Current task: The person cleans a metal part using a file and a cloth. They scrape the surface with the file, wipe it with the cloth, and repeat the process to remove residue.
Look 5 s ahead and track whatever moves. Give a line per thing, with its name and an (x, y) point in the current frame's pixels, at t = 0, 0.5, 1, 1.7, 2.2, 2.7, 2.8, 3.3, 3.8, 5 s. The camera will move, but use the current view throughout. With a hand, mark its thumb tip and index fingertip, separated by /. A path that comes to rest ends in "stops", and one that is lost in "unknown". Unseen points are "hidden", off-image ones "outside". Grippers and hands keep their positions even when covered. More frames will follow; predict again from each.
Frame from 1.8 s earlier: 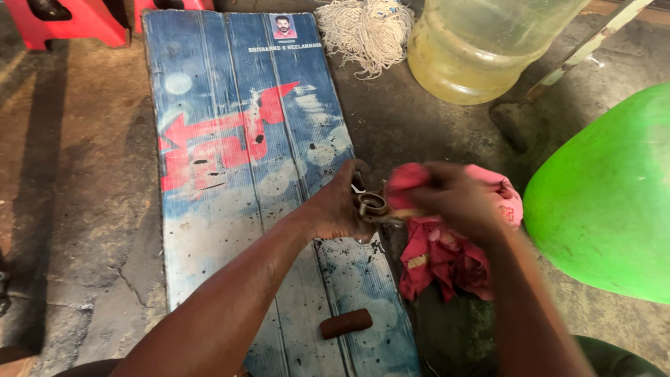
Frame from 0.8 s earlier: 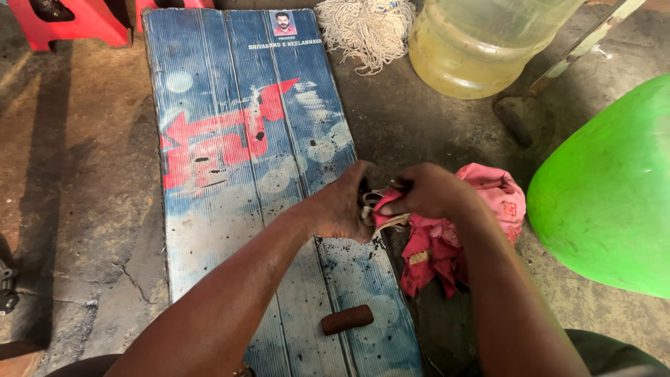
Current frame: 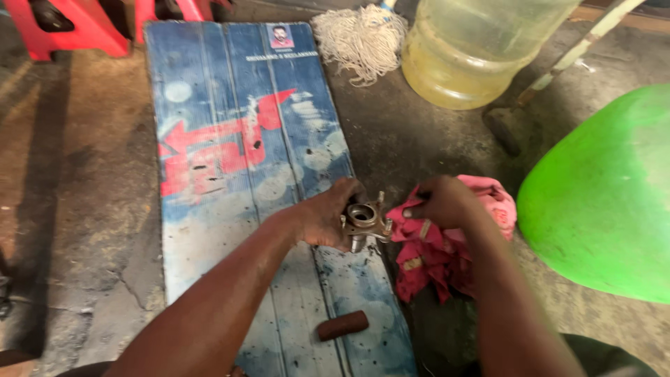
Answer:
metal wheel hub with studs: (363, 219) (361, 214) (354, 207) (362, 209) (364, 211) (369, 211) (367, 212) (369, 216) (373, 212) (378, 212)
pink cloth: (448, 239) (445, 235) (443, 220) stops
left hand: (351, 251)/(364, 198) (351, 246)/(364, 191) (360, 223)/(357, 187) (376, 215)/(351, 196) (372, 218)/(356, 196) (372, 224)/(356, 192) (373, 222)/(358, 192) (373, 225)/(362, 189) (376, 222)/(364, 185) (380, 217)/(365, 186)
right hand: (406, 210)/(412, 193) (390, 218)/(391, 204) (397, 194)/(404, 198) (390, 199)/(387, 185) (376, 194)/(377, 191) (377, 197)/(380, 196) (378, 197)/(381, 193) (374, 196)/(382, 195) (381, 195)/(391, 191) (387, 201)/(390, 197)

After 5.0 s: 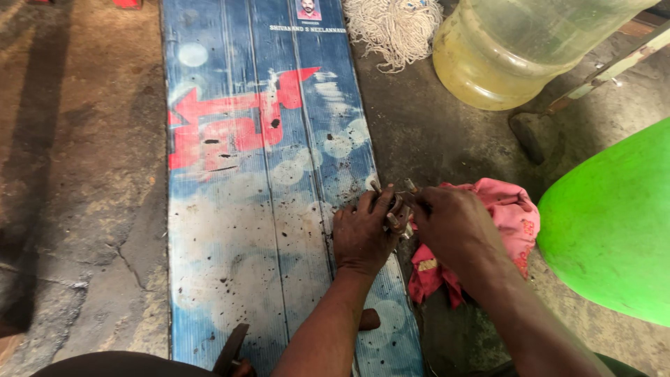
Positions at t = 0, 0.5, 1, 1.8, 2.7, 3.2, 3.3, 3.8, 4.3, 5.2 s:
small flat metal file: hidden hidden hidden (447, 203) (420, 194) hidden hidden hidden hidden hidden
right hand: (415, 205)/(417, 201) (404, 206)/(405, 202) (410, 202)/(401, 194) (462, 203)/(459, 200) (417, 200)/(422, 199) (419, 201)/(408, 196) (412, 201)/(406, 196) (426, 202)/(411, 195) stops

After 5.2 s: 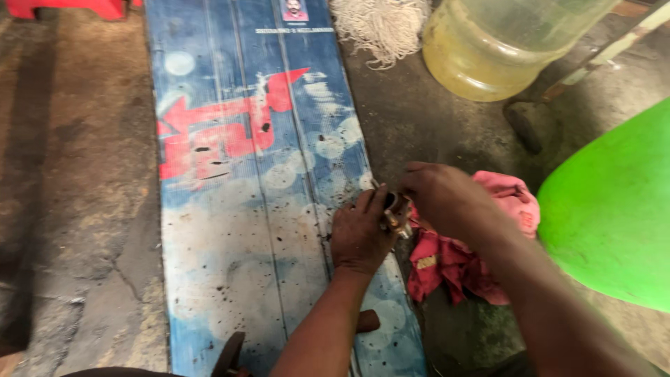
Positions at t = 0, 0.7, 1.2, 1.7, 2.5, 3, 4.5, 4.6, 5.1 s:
small flat metal file: hidden hidden hidden hidden hidden (432, 186) hidden (421, 208) (453, 190)
right hand: (416, 203)/(401, 195) (408, 189)/(413, 186) (406, 194)/(405, 189) (412, 193)/(406, 187) (407, 193)/(407, 189) (428, 191)/(428, 183) (418, 198)/(422, 195) (413, 205)/(412, 196) (406, 208)/(404, 203)

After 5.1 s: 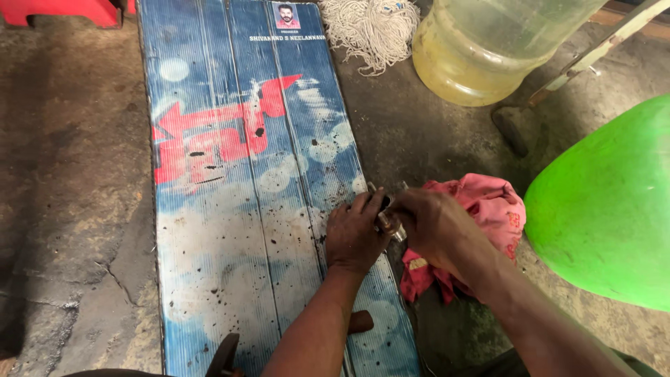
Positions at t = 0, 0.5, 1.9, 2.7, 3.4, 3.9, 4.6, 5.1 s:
metal wheel hub with studs: (388, 217) (381, 208) (403, 243) (409, 212) (388, 176) (344, 172) (374, 182) (367, 176)
pink cloth: (484, 222) (461, 243) (491, 261) (474, 302) (502, 274) (447, 323) stops
small flat metal file: (446, 191) (474, 174) (534, 205) (490, 244) (447, 283) (497, 220) (396, 218) (390, 222)
left hand: (391, 221)/(380, 188) (397, 204)/(383, 203) (396, 201)/(394, 150) (381, 196)/(390, 191) (354, 183)/(363, 158) (281, 162)/(319, 126) (327, 162)/(367, 149) (311, 156)/(364, 148)
right hand: (399, 209)/(397, 203) (469, 183)/(466, 164) (511, 204)/(482, 185) (453, 188)/(426, 211) (397, 298)/(390, 248) (449, 259)/(454, 226) (406, 234)/(406, 224) (397, 239)/(395, 224)

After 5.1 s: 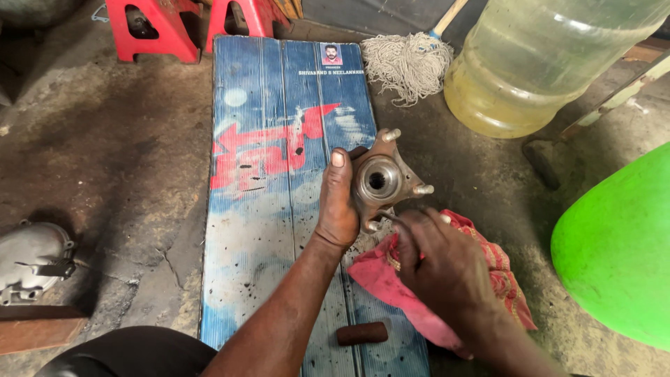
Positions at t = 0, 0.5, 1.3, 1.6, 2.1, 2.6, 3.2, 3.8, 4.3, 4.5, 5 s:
small flat metal file: (396, 219) (431, 232) (434, 217) (431, 226) (442, 215) (427, 240) (426, 238) (435, 227) (435, 229) (435, 229) (396, 203)
left hand: (332, 159)/(382, 160) (330, 156)/(379, 158) (330, 156)/(384, 166) (332, 158)/(386, 159) (329, 160)/(389, 150) (319, 153)/(390, 142) (320, 146)/(392, 149) (315, 148)/(380, 157) (321, 150)/(392, 145) (332, 148)/(389, 158) (335, 149)/(383, 157)
right hand: (400, 234)/(400, 222) (391, 241)/(392, 235) (404, 238)/(403, 238) (401, 247)/(394, 238) (407, 237)/(399, 232) (385, 242)/(387, 228) (383, 239)/(385, 227) (401, 249)/(404, 256) (395, 243)/(394, 244) (395, 240)/(399, 240) (398, 221)/(402, 218)

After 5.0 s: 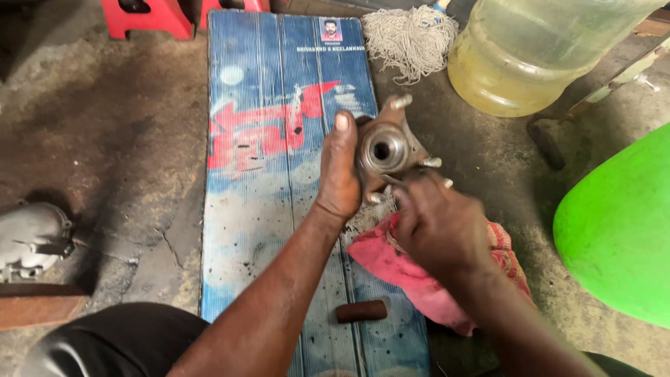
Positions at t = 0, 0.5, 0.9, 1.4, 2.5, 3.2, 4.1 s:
metal wheel hub with studs: (386, 150) (380, 162) (380, 154) (388, 153) (384, 155) (381, 155) (376, 165)
small flat metal file: (398, 181) (381, 211) (388, 203) (396, 192) (386, 209) (384, 206) (444, 201)
left hand: (335, 124)/(385, 133) (334, 122)/(386, 141) (333, 120)/(389, 129) (336, 127)/(378, 119) (333, 123)/(376, 120) (326, 122)/(372, 118) (350, 141)/(370, 141)
right hand: (400, 199)/(403, 197) (383, 208)/(385, 197) (392, 211)/(390, 206) (404, 204)/(408, 189) (391, 210)/(396, 210) (391, 208)/(396, 208) (416, 210)/(414, 210)

